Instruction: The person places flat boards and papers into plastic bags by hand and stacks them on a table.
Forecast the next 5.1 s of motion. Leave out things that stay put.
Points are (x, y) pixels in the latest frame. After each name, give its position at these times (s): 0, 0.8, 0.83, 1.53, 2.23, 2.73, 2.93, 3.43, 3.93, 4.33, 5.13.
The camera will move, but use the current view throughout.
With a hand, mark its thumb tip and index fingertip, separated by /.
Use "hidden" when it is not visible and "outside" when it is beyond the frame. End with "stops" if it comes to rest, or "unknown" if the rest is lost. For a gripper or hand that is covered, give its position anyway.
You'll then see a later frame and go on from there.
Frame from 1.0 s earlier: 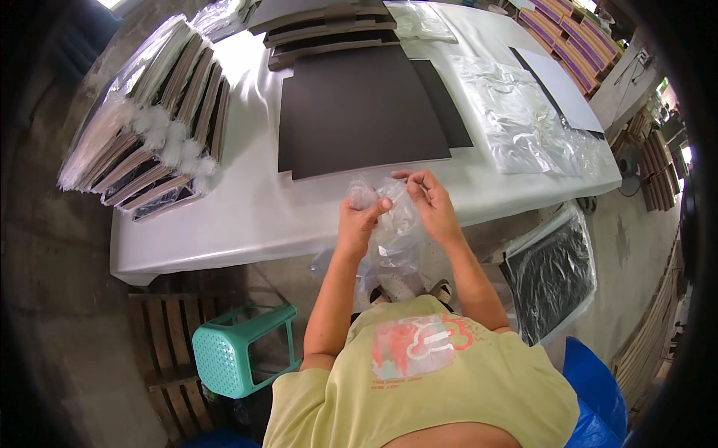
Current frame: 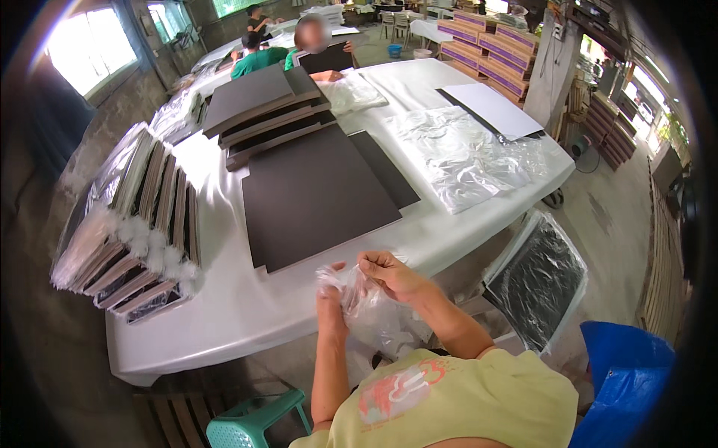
clear plastic bag: (372, 308) (375, 308) (370, 307) (480, 273) (448, 258) (379, 302) (357, 295) (337, 253) (354, 289) (371, 321) (370, 316)
black flat board: (316, 196) (316, 196) (316, 196) (316, 196) (316, 196) (316, 196) (316, 196) (311, 192) (324, 211) (331, 241) (339, 257)
left hand: (341, 280)/(344, 271) (259, 375)/(261, 364) (239, 371)/(237, 354) (298, 335)/(299, 308) (342, 329)/(342, 305) (292, 346)/(282, 320) (287, 330)/(277, 311) (273, 274)/(265, 264) (283, 322)/(279, 303) (299, 351)/(292, 345) (309, 347)/(300, 337)
right hand: (363, 261)/(367, 275) (464, 189)/(456, 198) (456, 196)/(448, 204) (517, 190)/(503, 176) (555, 205)/(540, 166) (456, 269)/(446, 251) (433, 258)/(425, 243) (400, 226)/(402, 207) (430, 250)/(424, 231) (440, 281)/(445, 277) (437, 277)/(439, 273)

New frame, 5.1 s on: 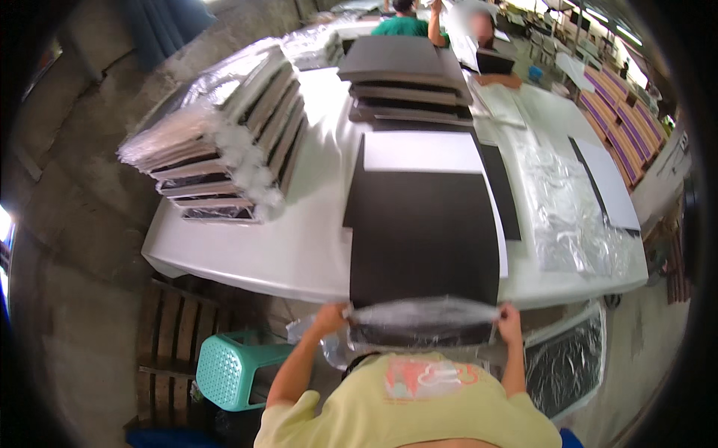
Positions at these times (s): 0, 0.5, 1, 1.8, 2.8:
clear plastic bag: (422, 320) (422, 319) (413, 321) (388, 313) (591, 359)
black flat board: (424, 252) (424, 261) (421, 272) (408, 302) (598, 357)
left hand: (352, 319)/(349, 306) (354, 306)/(355, 293) (356, 308)/(357, 299) (329, 285)/(330, 279) (621, 253)/(623, 245)
right hand: (494, 317)/(498, 314) (496, 313)/(498, 310) (490, 323)/(490, 319) (496, 317)/(495, 307) (633, 397)/(636, 397)

